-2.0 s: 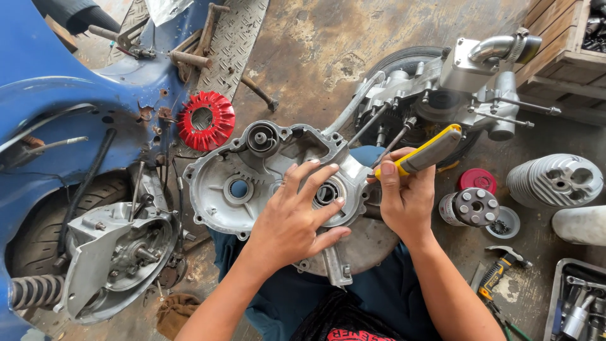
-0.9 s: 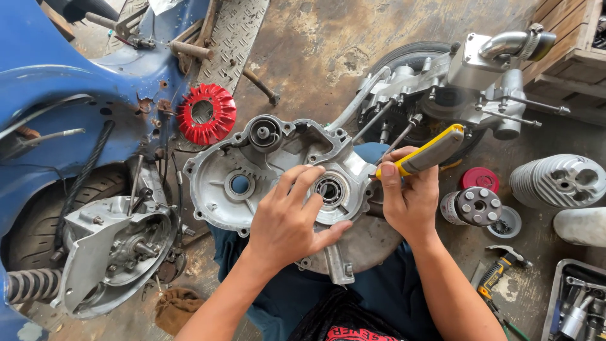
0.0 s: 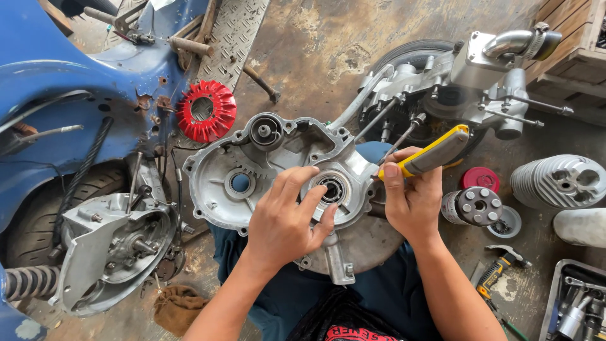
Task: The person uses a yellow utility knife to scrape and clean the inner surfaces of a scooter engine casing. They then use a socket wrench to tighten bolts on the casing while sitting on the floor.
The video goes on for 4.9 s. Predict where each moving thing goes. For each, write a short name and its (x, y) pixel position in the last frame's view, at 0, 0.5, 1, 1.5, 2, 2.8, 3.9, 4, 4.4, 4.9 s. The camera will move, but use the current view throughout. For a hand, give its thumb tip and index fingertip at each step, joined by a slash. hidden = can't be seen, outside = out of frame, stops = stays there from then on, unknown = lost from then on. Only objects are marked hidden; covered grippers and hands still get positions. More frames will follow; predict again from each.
silver engine casing half: (287, 190) (291, 192) (294, 195) (297, 189) (288, 169) (286, 168) (290, 172) (290, 173) (295, 175) (293, 177)
yellow utility knife: (428, 153) (428, 156) (435, 170) (467, 197) (459, 220) (353, 168) (351, 175) (351, 180) (359, 197) (365, 199)
left hand: (334, 203)/(323, 187) (267, 270)/(269, 272) (257, 206)/(262, 193) (242, 182)/(254, 176) (249, 150)/(241, 146) (250, 146)/(245, 149) (305, 191)/(305, 183) (313, 194)/(307, 192) (308, 200)/(307, 199) (284, 183)/(294, 164)
right hand: (391, 167)/(395, 156) (388, 171)/(399, 157) (393, 182)/(404, 169) (419, 204)/(429, 188) (409, 196)/(419, 180) (332, 157)/(353, 142) (331, 159)/(349, 152) (332, 164)/(350, 158) (340, 174)/(360, 175) (343, 177)/(361, 175)

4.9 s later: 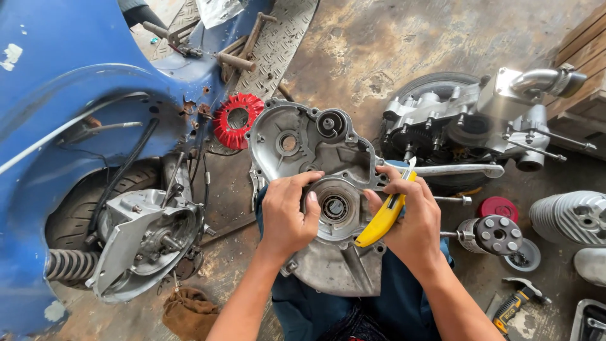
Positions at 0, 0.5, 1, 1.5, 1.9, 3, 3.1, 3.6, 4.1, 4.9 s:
silver engine casing half: (318, 188) (311, 192) (307, 195) (309, 197) (309, 199) (310, 201) (310, 202) (312, 201) (305, 201) (308, 199)
yellow utility knife: (385, 213) (392, 218) (413, 228) (377, 242) (381, 239) (405, 250) (409, 249) (385, 238) (381, 230) (391, 235)
left hand: (309, 192)/(320, 175) (299, 185)/(242, 158) (312, 198)/(245, 164) (295, 197)/(241, 172) (297, 200)/(247, 174) (301, 214)/(257, 171) (302, 214)/(261, 171) (305, 209)/(273, 168) (322, 230)/(304, 205) (330, 243)/(314, 218)
right hand: (365, 191)/(384, 190) (362, 204)/(387, 192) (393, 217)/(427, 183) (346, 225)/(351, 205) (348, 221)/(345, 207) (361, 229)/(367, 214) (368, 225)/(375, 208) (351, 214)/(360, 199) (346, 210)/(356, 194) (360, 211)/(373, 194)

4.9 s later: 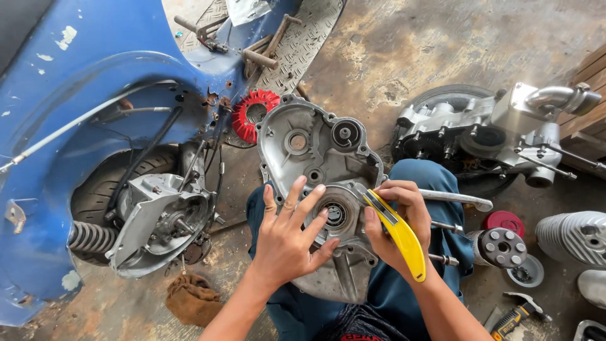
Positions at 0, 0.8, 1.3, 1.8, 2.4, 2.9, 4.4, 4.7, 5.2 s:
yellow utility knife: (399, 234) (397, 237) (391, 235) (386, 240) stops
left hand: (339, 237)/(326, 213) (338, 242)/(332, 224) (348, 240)/(330, 225) (345, 233)/(332, 225) (344, 236)/(332, 224) (343, 238)/(337, 212) (331, 228)/(333, 204) (337, 232)/(333, 205) (338, 232)/(329, 198)
right hand: (370, 210)/(385, 194) (368, 213)/(380, 197) (364, 213)/(375, 195) (362, 217)/(376, 201) (361, 220)/(373, 205) (361, 221)/(373, 205) (364, 217)/(380, 203) stops

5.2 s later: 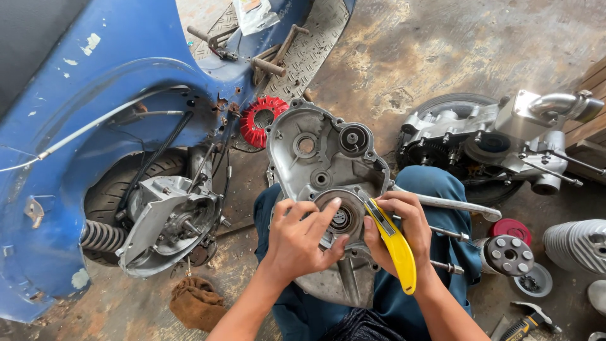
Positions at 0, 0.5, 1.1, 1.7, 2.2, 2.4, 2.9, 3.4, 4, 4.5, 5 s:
left hand: (345, 232)/(336, 199) (347, 237)/(338, 198) (345, 238)/(339, 202) (350, 234)/(332, 223) (353, 237)/(331, 222) (353, 237)/(333, 222) (344, 233)/(326, 222) (354, 245)/(326, 225) (355, 247)/(329, 221) (288, 197)/(279, 175) (306, 189)/(288, 196)

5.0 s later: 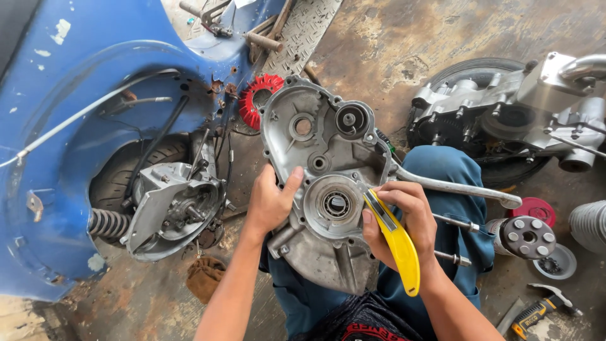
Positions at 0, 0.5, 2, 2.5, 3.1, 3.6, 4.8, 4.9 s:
silver engine casing half: (326, 183) (344, 176) (330, 167) stops
yellow utility knife: (398, 240) (414, 258) (356, 223) (352, 227) (355, 231) stops
left hand: (304, 172)/(288, 180) (308, 156)/(309, 158) (300, 167)/(303, 154) (299, 165)/(301, 156) (298, 166)/(300, 156) (299, 166)/(301, 155) (302, 167)/(301, 162) (302, 166)/(300, 161)
right hand: (365, 212)/(382, 192) (383, 226)/(406, 218) (334, 202)/(333, 190) (327, 209)/(328, 196) (327, 216)/(325, 200) stops

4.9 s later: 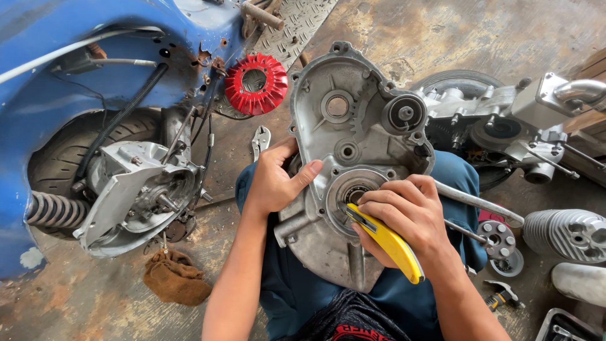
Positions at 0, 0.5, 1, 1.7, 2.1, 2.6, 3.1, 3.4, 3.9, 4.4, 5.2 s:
silver engine casing half: (349, 169) (350, 168) (348, 172) (372, 131) (393, 108) (356, 141) (352, 150) (357, 151) (355, 155) (359, 156) (368, 157)
yellow utility knife: (389, 242) (392, 242) (451, 244) (500, 248) (485, 228) (392, 216) (375, 202) (376, 200) (372, 200) (375, 198) (386, 189)
left hand: (321, 164)/(314, 158) (321, 165)/(313, 155) (307, 165)/(310, 145) (306, 105)/(313, 84) (342, 54)/(338, 61) (355, 104)/(337, 97) (359, 115)/(341, 113) (365, 114)/(346, 110) (358, 111)/(346, 113) (368, 110)/(359, 116) (374, 118)/(362, 120)
right hand: (355, 223)/(355, 208) (357, 223)/(359, 213) (416, 242)/(440, 211) (452, 245)/(495, 209) (437, 224)/(493, 190) (372, 208)/(395, 193) (362, 194)/(374, 187) (365, 192)/(374, 186) (364, 195)/(369, 186) (368, 196)/(372, 186) (377, 186)/(389, 167)

